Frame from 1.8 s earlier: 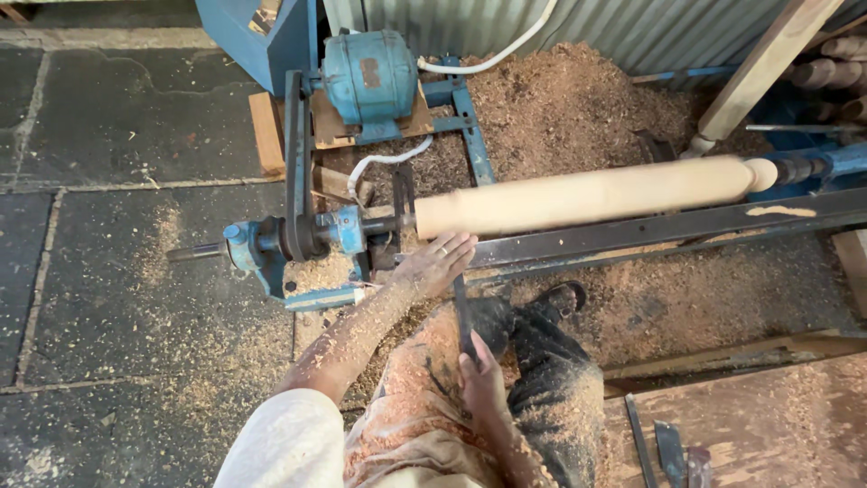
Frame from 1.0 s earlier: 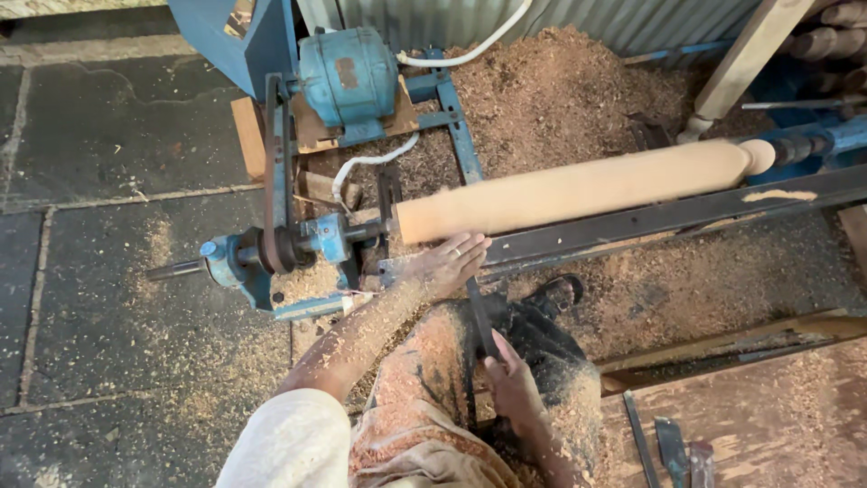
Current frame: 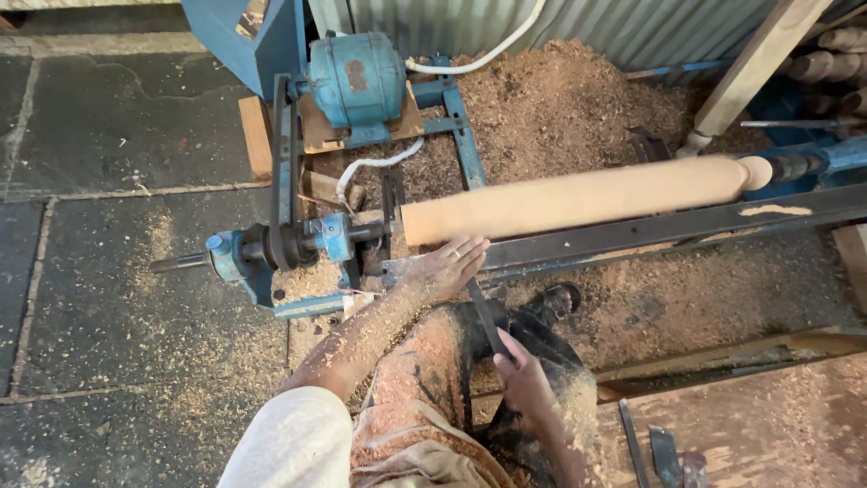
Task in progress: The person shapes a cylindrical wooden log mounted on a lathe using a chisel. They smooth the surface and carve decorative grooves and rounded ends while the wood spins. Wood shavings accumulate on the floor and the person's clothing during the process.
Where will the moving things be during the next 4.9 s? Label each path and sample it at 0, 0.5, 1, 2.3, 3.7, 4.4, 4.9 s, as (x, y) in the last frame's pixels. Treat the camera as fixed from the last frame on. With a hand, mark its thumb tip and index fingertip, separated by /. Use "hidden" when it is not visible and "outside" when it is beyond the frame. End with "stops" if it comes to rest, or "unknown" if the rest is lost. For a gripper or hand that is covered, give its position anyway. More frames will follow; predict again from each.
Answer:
right hand: (496, 358)/(495, 330) (470, 365)/(479, 339) (483, 362)/(485, 331) (489, 355)/(490, 326) (474, 358)/(482, 331) (502, 352)/(502, 325) (470, 355)/(476, 331)

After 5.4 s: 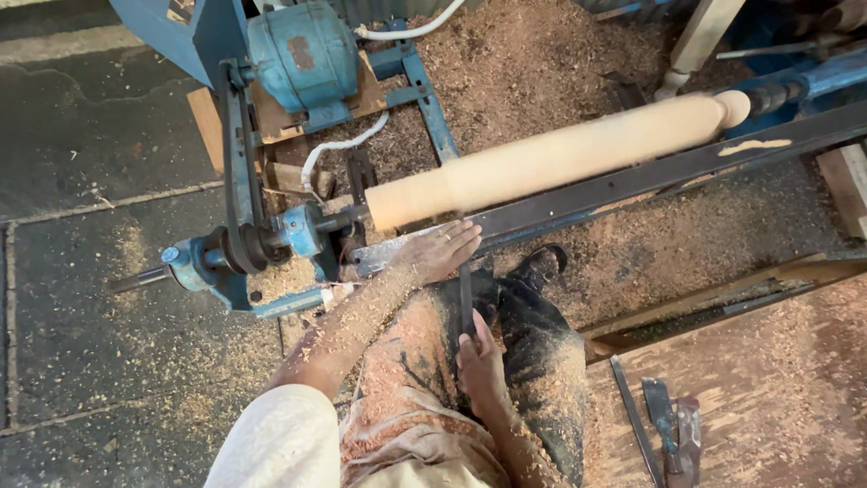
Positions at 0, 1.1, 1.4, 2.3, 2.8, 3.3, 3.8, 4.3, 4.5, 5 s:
long narrow steel chisel: (467, 305) (495, 298) (465, 301) (474, 301) (493, 296) (460, 336) (426, 295) (469, 307) (468, 303) (475, 301)
left hand: (456, 257)/(475, 238) (452, 252)/(464, 232) (452, 255)/(471, 239) (450, 253)/(470, 236) (451, 247)/(469, 234) (441, 341)/(448, 306) (436, 302)/(451, 311) (445, 274)/(473, 253) (448, 266)/(472, 244) (449, 260)/(464, 238)
right hand: (461, 339)/(470, 311) (501, 325)/(496, 296) (463, 340)/(467, 310) (474, 335)/(478, 306) (501, 328)/(497, 299) (469, 339)/(469, 310) (457, 355)/(458, 334) (474, 342)/(470, 332) (469, 335)/(472, 310) (480, 329)/(479, 304)

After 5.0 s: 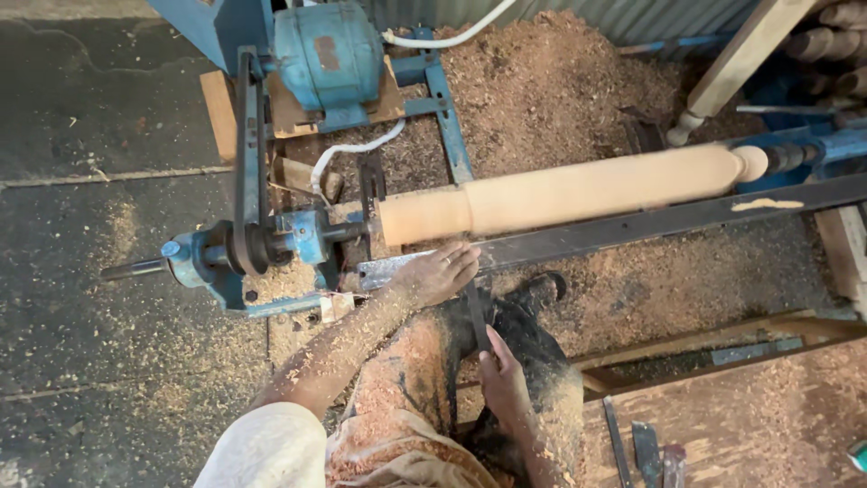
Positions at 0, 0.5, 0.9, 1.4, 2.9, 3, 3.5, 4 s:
long narrow steel chisel: (480, 325) (492, 321) (486, 324) (471, 327) (464, 325) (462, 325) (460, 325) (470, 327)
left hand: (456, 281)/(475, 260) (463, 278)/(466, 257) (458, 277)/(467, 260) (455, 280)/(475, 259) (444, 276)/(466, 257) (442, 275)/(467, 258) (440, 273)/(463, 257) (422, 276)/(442, 259)
right hand: (482, 356)/(482, 329) (506, 351)/(501, 321) (494, 353)/(491, 327) (470, 358)/(475, 332) (469, 362)/(471, 335) (464, 360)/(467, 335) (457, 357)/(462, 332) (479, 353)/(476, 327)

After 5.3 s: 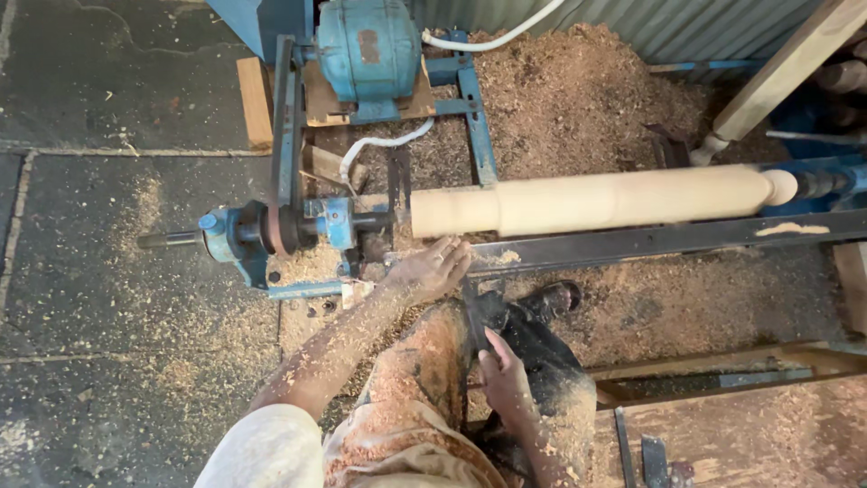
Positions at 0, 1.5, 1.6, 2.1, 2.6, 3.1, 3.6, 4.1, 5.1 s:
long narrow steel chisel: (477, 323) (461, 321) (462, 320) (474, 318) (456, 322) (450, 321) (463, 320) (465, 317) (542, 330)
left hand: (446, 273)/(465, 253) (439, 269)/(463, 254) (434, 272)/(457, 255) (435, 263)/(451, 252) (437, 262)/(453, 251) (450, 264)/(469, 256) (437, 267)/(452, 254) (376, 311)/(420, 248) (362, 329)/(353, 300)
right hand: (480, 354)/(482, 330) (460, 352)/(465, 330) (463, 352)/(467, 329) (485, 346)/(483, 322) (459, 355)/(465, 333) (445, 349)/(455, 325) (466, 354)/(469, 331) (481, 354)/(479, 329) (523, 363)/(532, 338)

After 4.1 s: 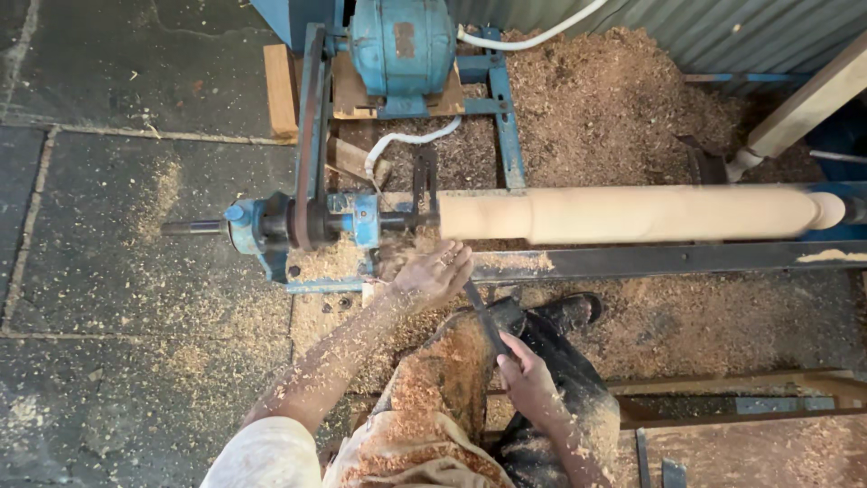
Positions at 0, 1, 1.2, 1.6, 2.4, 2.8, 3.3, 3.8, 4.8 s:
long narrow steel chisel: (488, 323) (563, 341) (464, 345) (469, 329) stops
left hand: (400, 311)/(450, 250) (380, 326)/(372, 296) (342, 352)/(329, 332) (434, 292)/(452, 271) (452, 267)/(467, 256) (454, 270)/(470, 257) (453, 270)/(464, 259) (444, 274)/(475, 262) (448, 275)/(466, 255)
right hand: (500, 361)/(498, 335) (541, 372)/(551, 348) (472, 366)/(474, 344) (468, 362)/(469, 338) (470, 351)/(475, 324) (470, 354)/(477, 326) (471, 356)/(475, 324) (462, 361)/(472, 334) (470, 357)/(474, 330)

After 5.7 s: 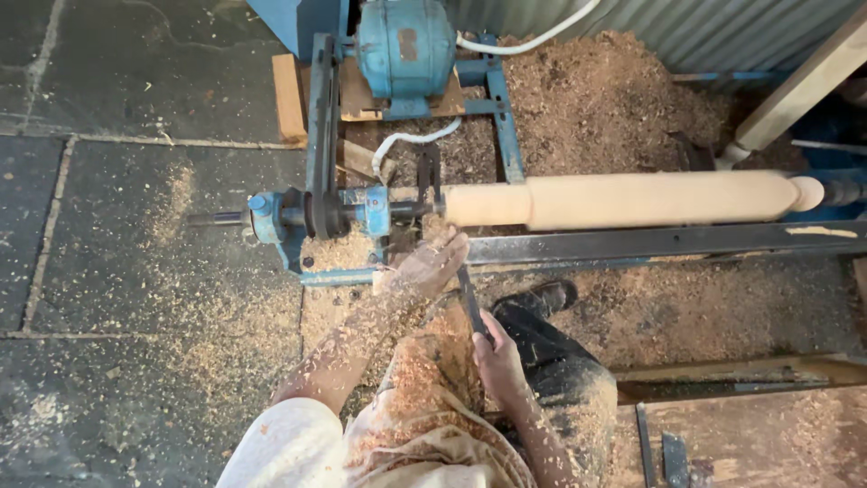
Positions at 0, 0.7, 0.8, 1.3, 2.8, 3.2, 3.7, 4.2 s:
long narrow steel chisel: (473, 306) (467, 311) (467, 303) (469, 307) (607, 462) (597, 461) stops
wide flat-blade chisel: (675, 464) (675, 464) (675, 464) (675, 464) (675, 464) (675, 464) (665, 461) (649, 422)
left hand: (444, 267)/(460, 242) (447, 271)/(469, 250) (448, 271)/(470, 251) (448, 272)/(470, 251) (355, 329)/(351, 321) (342, 315)/(337, 307) (376, 313)/(370, 280) (448, 282)/(437, 250)
right hand: (475, 335)/(477, 310) (467, 345)/(471, 325) (466, 339)/(470, 319) (468, 335)/(471, 313) (592, 485)/(603, 468) outside/(589, 481) (638, 476)/(661, 477) (610, 444)/(619, 441)

